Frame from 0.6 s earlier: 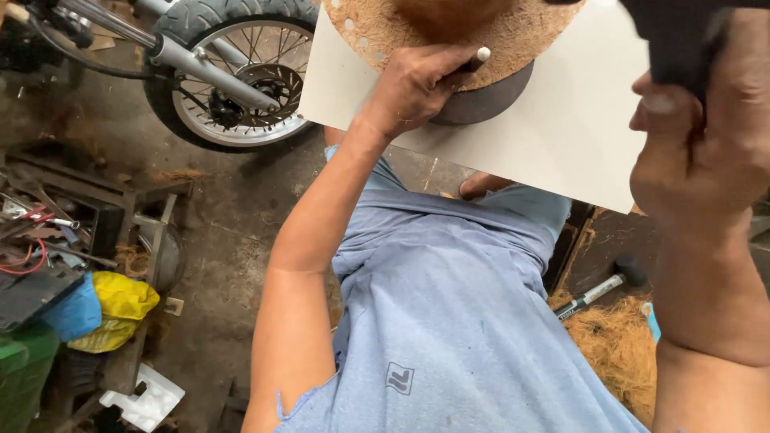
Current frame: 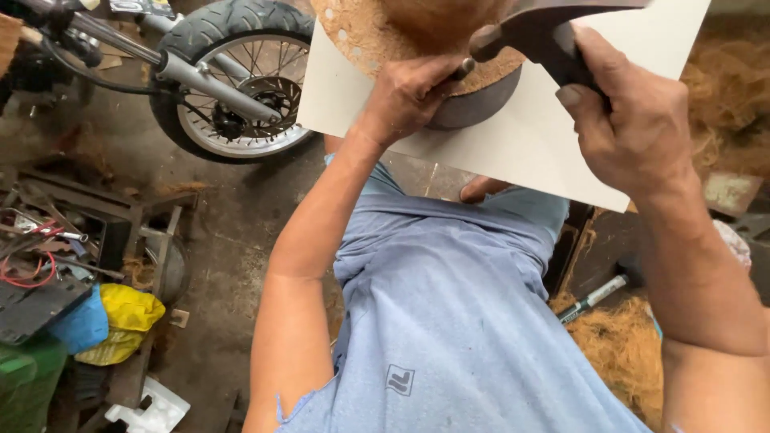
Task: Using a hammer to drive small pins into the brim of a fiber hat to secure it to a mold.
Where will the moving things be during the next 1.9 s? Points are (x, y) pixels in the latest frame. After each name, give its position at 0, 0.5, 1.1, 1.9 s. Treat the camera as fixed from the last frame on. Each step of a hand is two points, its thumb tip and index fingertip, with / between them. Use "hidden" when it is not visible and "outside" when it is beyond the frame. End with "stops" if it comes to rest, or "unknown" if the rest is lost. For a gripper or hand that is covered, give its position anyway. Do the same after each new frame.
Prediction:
claw hammer with black handle: (565, 54) (513, 60) (540, 59) (534, 64)
small metal punch: (462, 70) (468, 70) (500, 65) (494, 68)
left hand: (461, 83)/(469, 60) (459, 85)/(467, 62) (445, 122)/(444, 98) (468, 146)/(465, 112)
right hand: (569, 89)/(576, 30) (477, 80)/(491, 60) (503, 68)/(514, 58) (498, 68)/(511, 56)

